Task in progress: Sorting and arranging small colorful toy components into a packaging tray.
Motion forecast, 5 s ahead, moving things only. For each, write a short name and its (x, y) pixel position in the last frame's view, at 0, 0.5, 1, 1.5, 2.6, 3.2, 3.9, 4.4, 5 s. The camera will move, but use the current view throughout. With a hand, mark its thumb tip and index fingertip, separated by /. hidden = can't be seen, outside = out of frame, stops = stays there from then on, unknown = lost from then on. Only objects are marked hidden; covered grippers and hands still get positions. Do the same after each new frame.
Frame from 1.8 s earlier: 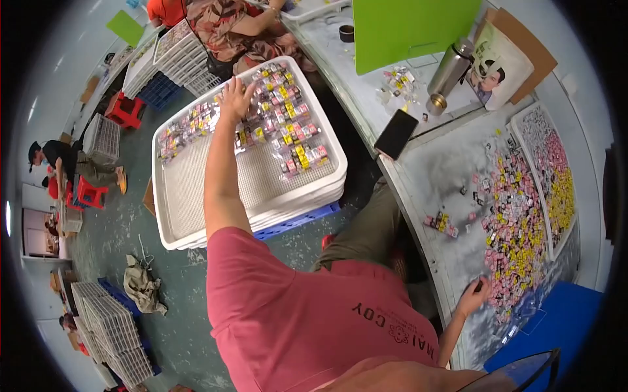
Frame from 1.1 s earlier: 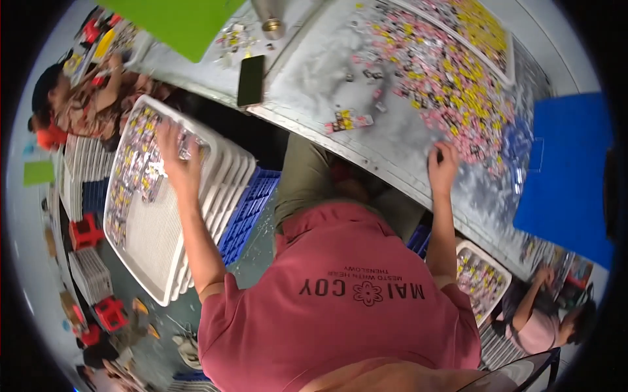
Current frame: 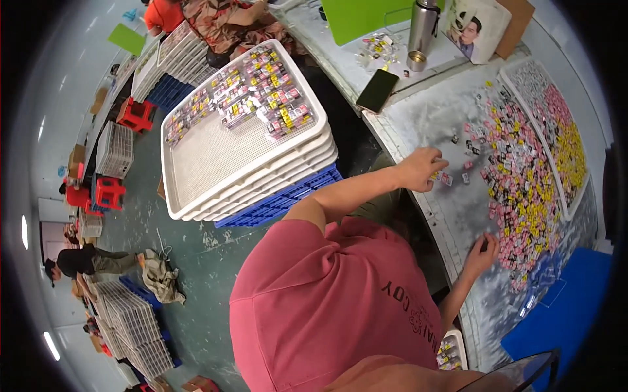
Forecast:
filled clear pack of toy pieces: (439, 176) (434, 160) (428, 144) (426, 117) stops
clear plastic blister pack: hidden hidden hidden (525, 305) (469, 255) (475, 247) hidden hidden (470, 246)
small bunch of pink and grey toy pieces: hidden hidden hidden hidden hidden (463, 165) (461, 166) (465, 184) (474, 242)
left hand: (430, 182)/(445, 164) (424, 162)/(442, 146) (422, 148)/(435, 128) (424, 125)/(432, 104) (451, 148)/(459, 135) (457, 164)/(467, 160) (459, 170)/(465, 163) (464, 190)/(470, 184) (468, 239)/(478, 240)
right hand: (483, 238)/(487, 234) (480, 238)/(484, 235) (490, 261)/(494, 258) (517, 306)/(522, 309) (463, 254)/(466, 255) (459, 182)/(465, 176) (486, 178)/(489, 170) (492, 184)/(494, 180) (470, 247)/(475, 248)

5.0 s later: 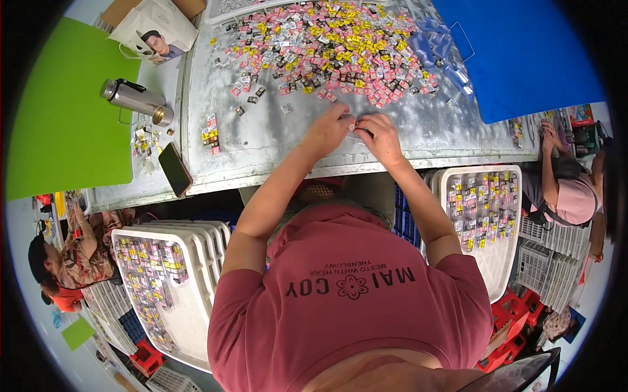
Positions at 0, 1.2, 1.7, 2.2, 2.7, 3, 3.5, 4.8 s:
row of black, pink and yellow toy pieces: hidden (250, 113) (265, 122) (265, 126) (260, 131) (257, 131) (269, 125) (268, 137)
left hand: (347, 130)/(353, 119) (252, 117)/(247, 104) (270, 129)/(259, 111) (270, 129)/(263, 119) (265, 132)/(256, 124) (263, 132)/(255, 124) (270, 134)/(260, 121) (274, 139)/(267, 129)
right hand: (356, 132)/(359, 127) (289, 116)/(281, 109) (276, 122)/(264, 113) (264, 103)/(254, 99) (247, 97)/(238, 95) (266, 117)/(259, 114) (286, 126)/(272, 115) (293, 121)/(296, 115)

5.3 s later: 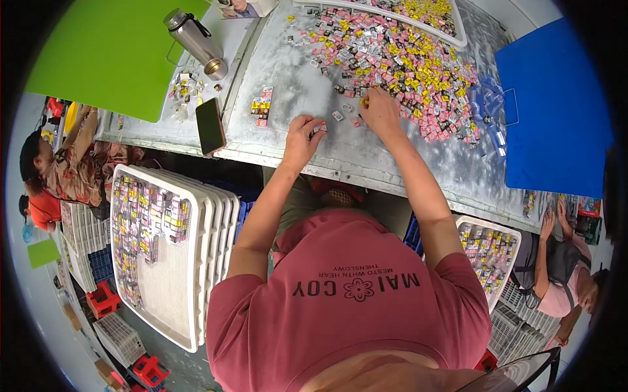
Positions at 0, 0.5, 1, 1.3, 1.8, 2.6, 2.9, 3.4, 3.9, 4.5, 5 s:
row of black, pink and yellow toy pieces: (319, 129) (332, 130) (340, 128) (345, 127) (353, 127) (348, 128) (351, 128) (349, 127) (349, 129) (357, 126) (367, 126)
right hand: (364, 102)/(368, 99) (352, 128)/(351, 120) (358, 129)/(351, 118) (364, 128)/(355, 117) (368, 131)/(363, 119) (403, 102)/(402, 95) (381, 120)/(382, 115) (374, 128)/(370, 116) (392, 117)/(394, 111) (391, 86)/(390, 81) (392, 94)/(390, 84)

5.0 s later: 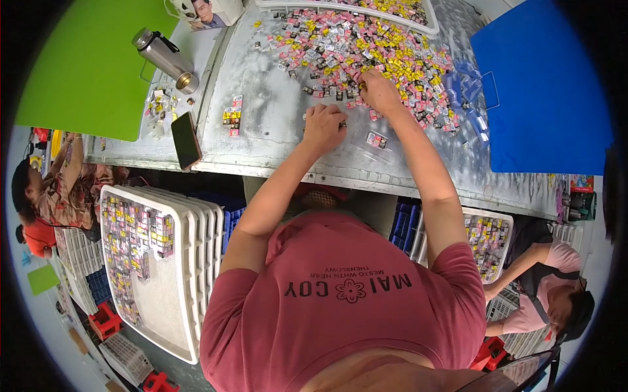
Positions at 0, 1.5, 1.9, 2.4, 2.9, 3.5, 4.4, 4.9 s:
row of black, pink and yellow toy pieces: (341, 124) (330, 119) (370, 148) (370, 147) (369, 144) (378, 146) (388, 149) (380, 149)
left hand: (343, 128)/(344, 118) (325, 125)/(324, 114) (359, 148)/(362, 137) (353, 142)/(355, 136) (342, 138)/(347, 131) (361, 170)/(364, 139) (371, 174)/(376, 140) (368, 159)/(377, 131)
right hand: (365, 89)/(362, 80) (347, 127)/(340, 114) (379, 157)/(377, 146) (372, 154)/(371, 141) (375, 151)/(374, 143) (384, 160)/(386, 152) (379, 173)/(384, 149) (390, 163)/(399, 146)

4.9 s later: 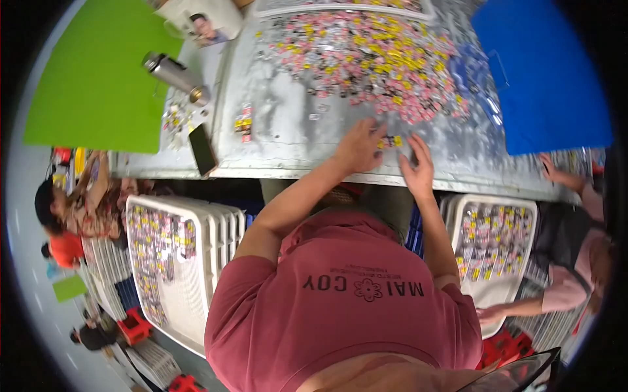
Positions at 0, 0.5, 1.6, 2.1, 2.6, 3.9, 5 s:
filled clear pack of toy pieces: (244, 123) (244, 123) (244, 112) (241, 107) stops
clear plastic blister pack: (390, 142) (347, 116) (249, 108) stops
row of black, pink and yellow toy pieces: (390, 142) (347, 116) (249, 108) stops
left hand: (380, 153)/(385, 125) (344, 127)/(333, 103) (249, 121)/(237, 100) (305, 121)/(301, 98) (339, 125)/(340, 103) (345, 137)/(351, 122) (339, 136)/(346, 123)
right hand: (403, 156)/(409, 138) (405, 157)/(409, 140) (400, 157)/(402, 146) (489, 116)/(493, 116) (491, 117)/(493, 120) (373, 131)/(370, 122) (368, 132)/(363, 121)

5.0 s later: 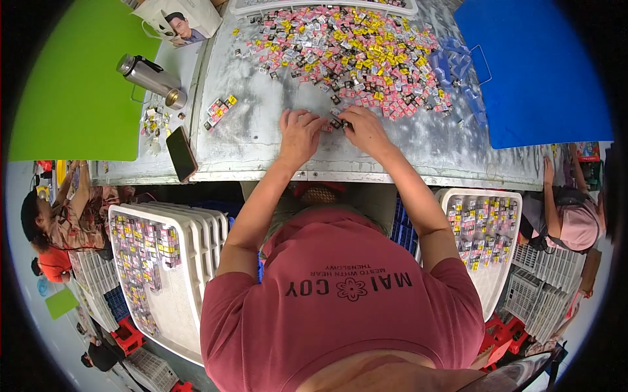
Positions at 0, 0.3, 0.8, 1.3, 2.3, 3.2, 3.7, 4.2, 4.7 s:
small bunch of black and pink toy pieces: (334, 123) (332, 125) (337, 125) (335, 125) (377, 140) hidden hidden hidden hidden
left hand: (317, 133)/(325, 120) (320, 135)/(326, 123) (328, 134)/(326, 119) (329, 133)/(328, 119) (371, 145)/(372, 139) (325, 131)/(326, 111) (320, 134)/(320, 123) (326, 126)/(329, 110) (319, 126)/(322, 111)
right hand: (348, 129)/(342, 117) (351, 126)/(343, 112) (348, 129)/(340, 116) (344, 130)/(337, 118) (381, 146)/(381, 136) (353, 119)/(351, 101) (350, 125)/(347, 111) (353, 121)/(350, 108) (342, 129)/(341, 117)

